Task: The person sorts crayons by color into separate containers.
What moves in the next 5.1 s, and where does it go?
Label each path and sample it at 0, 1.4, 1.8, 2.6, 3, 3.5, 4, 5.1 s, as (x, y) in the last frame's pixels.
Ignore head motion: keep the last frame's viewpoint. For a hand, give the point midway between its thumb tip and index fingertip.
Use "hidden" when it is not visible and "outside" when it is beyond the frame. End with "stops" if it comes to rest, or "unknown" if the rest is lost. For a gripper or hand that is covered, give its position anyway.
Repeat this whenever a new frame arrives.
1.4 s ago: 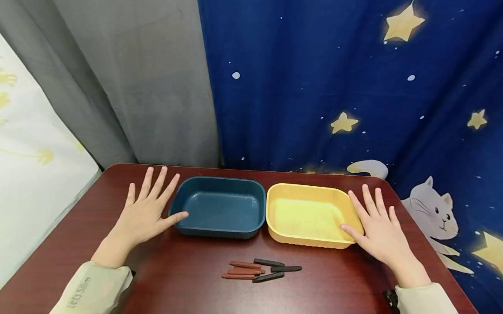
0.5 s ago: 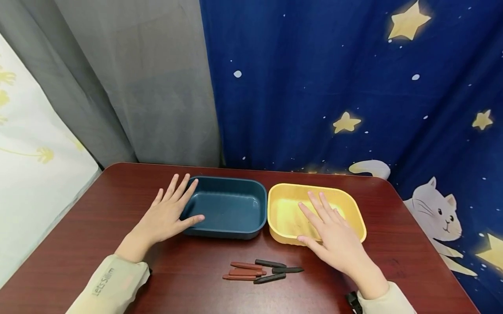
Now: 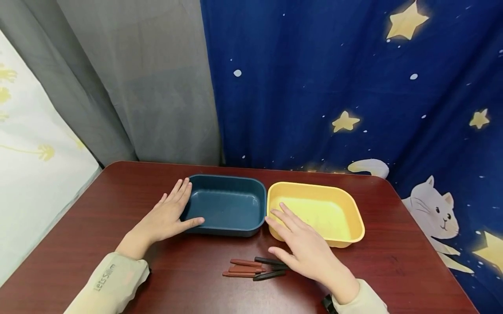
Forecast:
brown crayon: (244, 270) (241, 269) (242, 270) (238, 254) (233, 232) (228, 222) (224, 217) (228, 222)
right hand: (263, 235) (238, 275) (240, 273) (234, 256) (229, 235) (222, 225) (219, 220) (223, 217)

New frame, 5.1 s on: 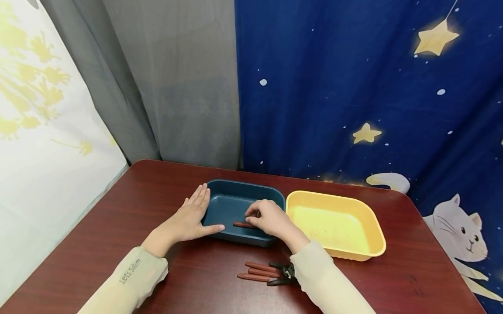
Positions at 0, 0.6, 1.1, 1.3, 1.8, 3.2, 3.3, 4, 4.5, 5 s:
brown crayon: (260, 266) (260, 266) (260, 266) (260, 266) (259, 266) (258, 272) (257, 272) (256, 263) (252, 245) (251, 233)
right hand: (241, 219) (255, 233) (254, 261) (252, 264) (249, 266) (249, 273) (248, 273) (245, 265) (242, 247) (241, 234)

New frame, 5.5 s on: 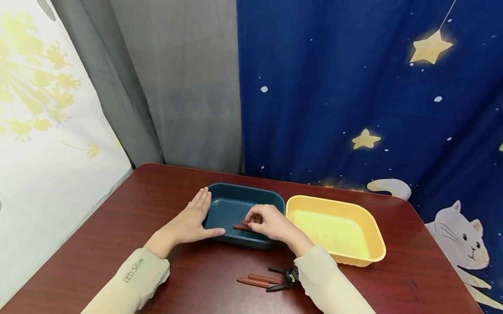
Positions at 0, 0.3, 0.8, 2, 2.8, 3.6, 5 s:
right hand: (242, 226) (241, 223) (243, 224) (252, 216) (260, 238) (250, 269) (248, 280)

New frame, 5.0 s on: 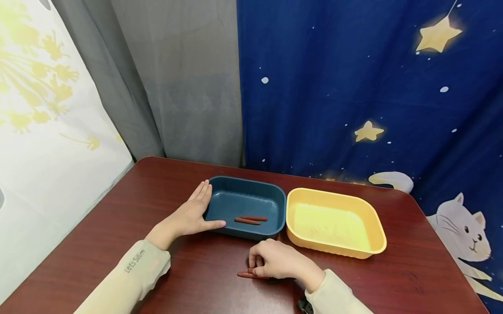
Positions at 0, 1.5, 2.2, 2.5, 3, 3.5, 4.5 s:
brown crayon: (261, 271) (255, 237) (255, 219) (254, 217) (252, 215) (252, 219) (253, 220)
right hand: (249, 274) (242, 239) (242, 221) (240, 217) (238, 215) (239, 217) (244, 216)

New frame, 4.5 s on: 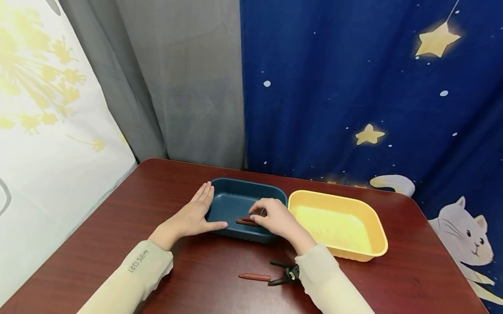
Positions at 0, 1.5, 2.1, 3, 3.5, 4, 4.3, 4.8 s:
brown crayon: (255, 277) (255, 277) (253, 277) (250, 269) (248, 258) (250, 238) (251, 230) (251, 218)
right hand: (245, 216) (241, 272) (244, 281) (240, 272) (239, 260) (240, 239) (240, 230) (240, 219)

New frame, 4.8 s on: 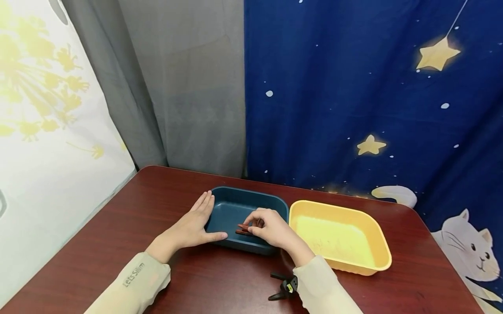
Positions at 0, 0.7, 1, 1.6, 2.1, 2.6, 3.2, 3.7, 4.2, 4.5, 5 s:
right hand: (241, 229) (242, 224) (243, 225) (243, 225) (253, 218) (283, 226) (325, 232) (359, 229) (365, 232) (360, 236) (360, 239)

